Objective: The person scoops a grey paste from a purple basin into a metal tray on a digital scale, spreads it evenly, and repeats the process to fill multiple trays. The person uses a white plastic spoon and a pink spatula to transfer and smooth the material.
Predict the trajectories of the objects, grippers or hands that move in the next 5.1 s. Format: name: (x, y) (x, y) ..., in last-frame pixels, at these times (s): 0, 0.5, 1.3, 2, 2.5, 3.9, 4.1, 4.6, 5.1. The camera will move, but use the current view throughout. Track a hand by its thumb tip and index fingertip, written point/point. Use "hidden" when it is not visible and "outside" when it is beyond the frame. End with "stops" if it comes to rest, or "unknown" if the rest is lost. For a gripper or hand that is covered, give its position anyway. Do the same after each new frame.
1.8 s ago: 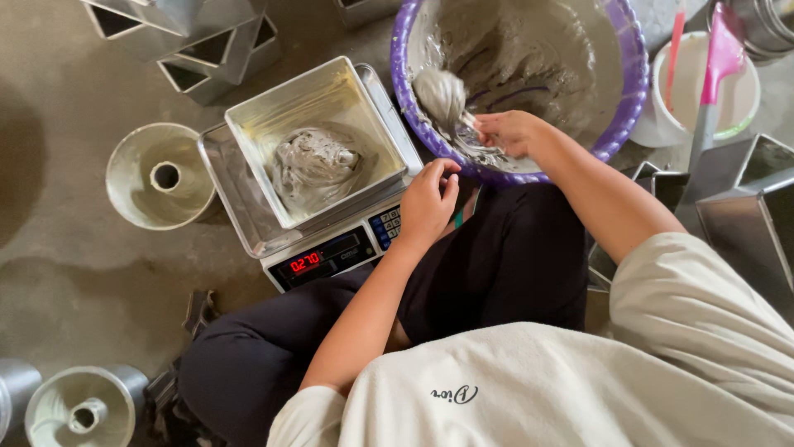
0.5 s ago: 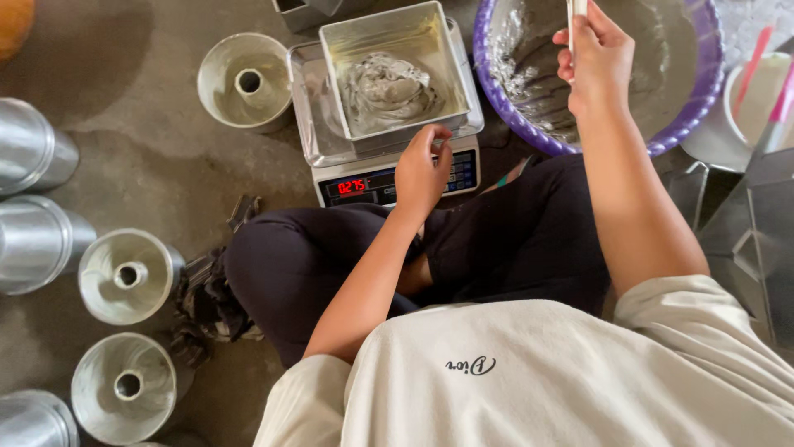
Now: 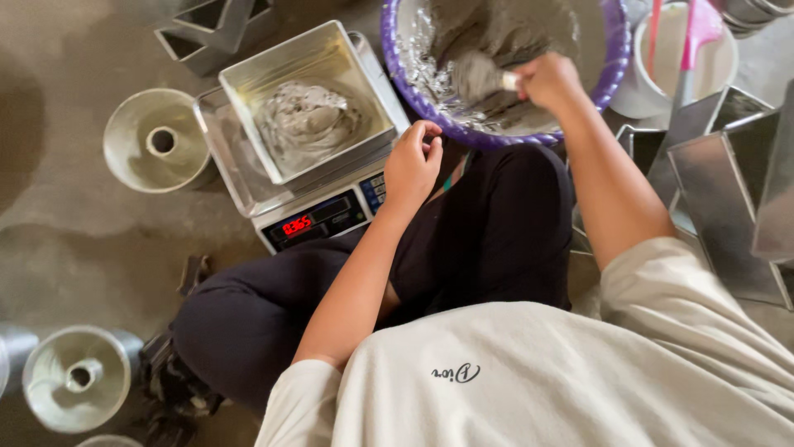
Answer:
white plastic spoon: (491, 78) (468, 115) (295, 103) (332, 47) (380, 33) (291, 99) (289, 75) (319, 85) (293, 112)
left hand: (438, 140)/(436, 133) (449, 133)/(448, 127) (328, 185)/(322, 177) (356, 195)/(351, 188) (364, 185)/(359, 176) (341, 194)/(335, 187) (305, 195)/(299, 187) (222, 202)/(217, 195) (256, 194)/(251, 187)
right hand: (521, 77)/(516, 71) (492, 119)/(484, 116) (342, 112)/(329, 93) (336, 43)/(319, 37) (403, 58)/(396, 45) (329, 112)/(324, 104) (330, 97)/(312, 103) (348, 89)/(345, 78) (318, 121)/(318, 117)

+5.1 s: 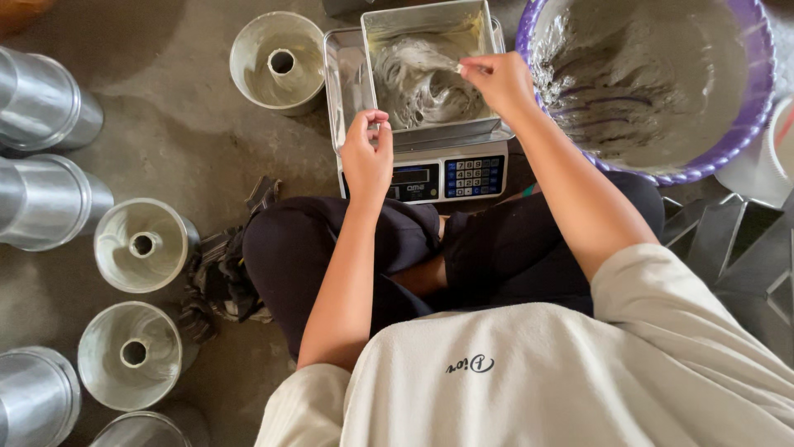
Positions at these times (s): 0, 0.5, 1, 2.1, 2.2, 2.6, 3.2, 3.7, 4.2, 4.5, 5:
white plastic spoon: (439, 62) (432, 95) (491, 95) (479, 55) (466, 81) (484, 48) (429, 109) (414, 53) (411, 43) (411, 45) (443, 104)
right hand: (459, 78)/(457, 75) (451, 102)/(445, 88) (507, 96)/(507, 90) (491, 67)/(490, 58) (491, 90)/(490, 83) (500, 57)/(499, 46) (453, 107)/(443, 96) (447, 57)/(442, 48) (432, 59)/(430, 48) (424, 53)/(424, 44) (467, 106)/(458, 97)

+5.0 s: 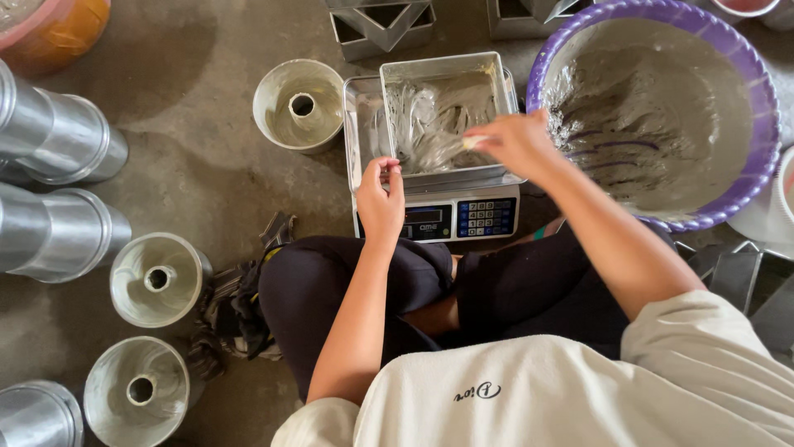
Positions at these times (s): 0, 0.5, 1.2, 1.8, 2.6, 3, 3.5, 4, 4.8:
white plastic spoon: (452, 147) (432, 91) (455, 94) (460, 92) (472, 124) (484, 86) (500, 108) (500, 130) (501, 108)
left hand: (396, 167)/(395, 162) (389, 167)/(387, 161) (397, 166)/(395, 161) (396, 168)/(395, 162) (408, 170)/(407, 165) (445, 162)/(444, 158) (449, 168)/(449, 163) (437, 163)/(436, 157) (406, 165)/(404, 160)
right hand: (475, 149)/(466, 140) (454, 101)/(449, 90) (474, 104)/(469, 98) (482, 103)/(478, 93) (496, 126)/(495, 118) (502, 97)/(499, 87) (521, 117)/(517, 107) (518, 140)/(517, 134) (526, 107)/(528, 104)

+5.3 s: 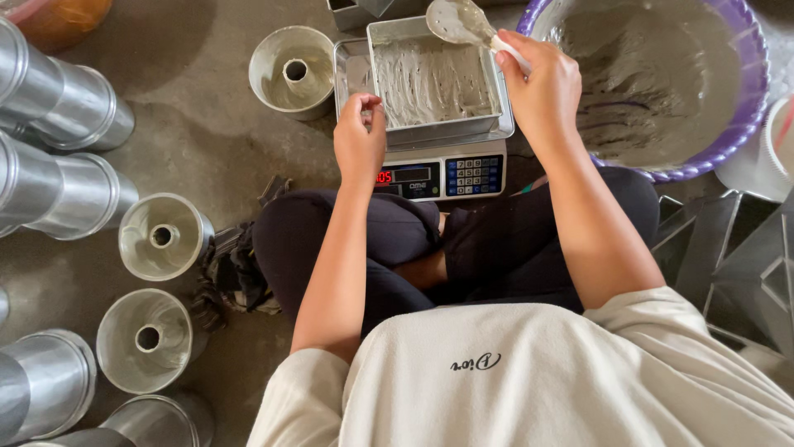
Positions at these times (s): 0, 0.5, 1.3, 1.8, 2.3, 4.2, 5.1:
white plastic spoon: (475, 31) (453, 75) outside outside outside hidden (528, 46)
square metal tray: (433, 77) (433, 68) outside outside outside hidden hidden
left hand: (379, 105)/(377, 100) (387, 98)/(372, 95) outside outside unknown
right hand: (498, 53)/(504, 29) (471, 96)/(473, 82) outside outside outside (617, 125)/(620, 120) (522, 65)/(538, 35)

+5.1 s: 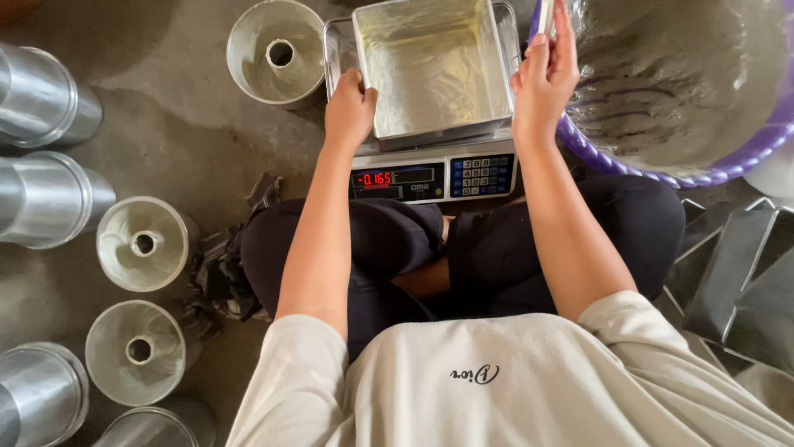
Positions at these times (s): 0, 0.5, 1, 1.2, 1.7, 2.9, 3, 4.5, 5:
white plastic spoon: (546, 16) (505, 35) (495, 55) (491, 50) (657, 48) (591, 105) (594, 110) (576, 87) outside
left hand: (370, 90)/(360, 83) (461, 173)/(462, 160) (482, 193)/(484, 185) (487, 193)/(488, 185) (505, 173)/(507, 165) (516, 173)/(525, 160) (516, 175)/(525, 162) (503, 168)/(511, 155) (550, 113)/(552, 96)
right hand: (538, 39)/(558, 2) (505, 63)/(510, 24) (506, 80)/(502, 49) (510, 71)/(501, 49) (693, 65)/(695, 57) (638, 114)/(627, 110) (636, 116)/(630, 113) (586, 106)/(578, 109) outside

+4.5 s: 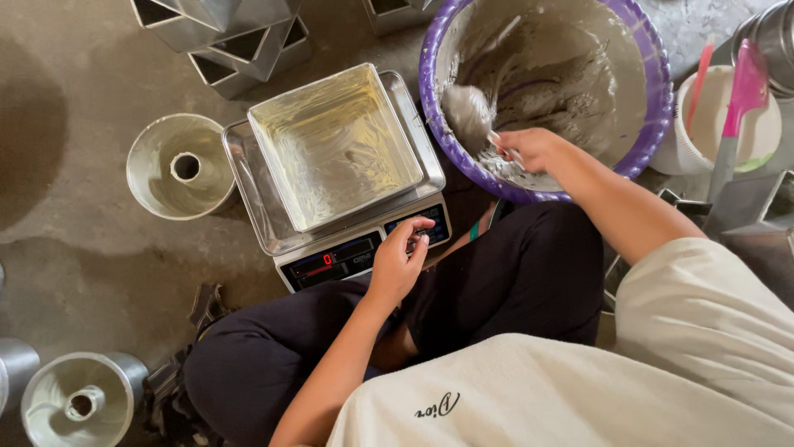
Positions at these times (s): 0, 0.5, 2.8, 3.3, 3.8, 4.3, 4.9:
white plastic spoon: (479, 124) (468, 18) hidden (336, 149) (493, 136) (588, 129) (501, 110)
left hand: (426, 238)/(430, 224) (451, 180)/(447, 164) (411, 203)/(407, 192) (355, 224)/(352, 216) (414, 208)/(412, 200) (456, 210)/(454, 201) (437, 213)/(435, 204)
right hand: (493, 139)/(488, 142) (489, 65)/(485, 36) unknown

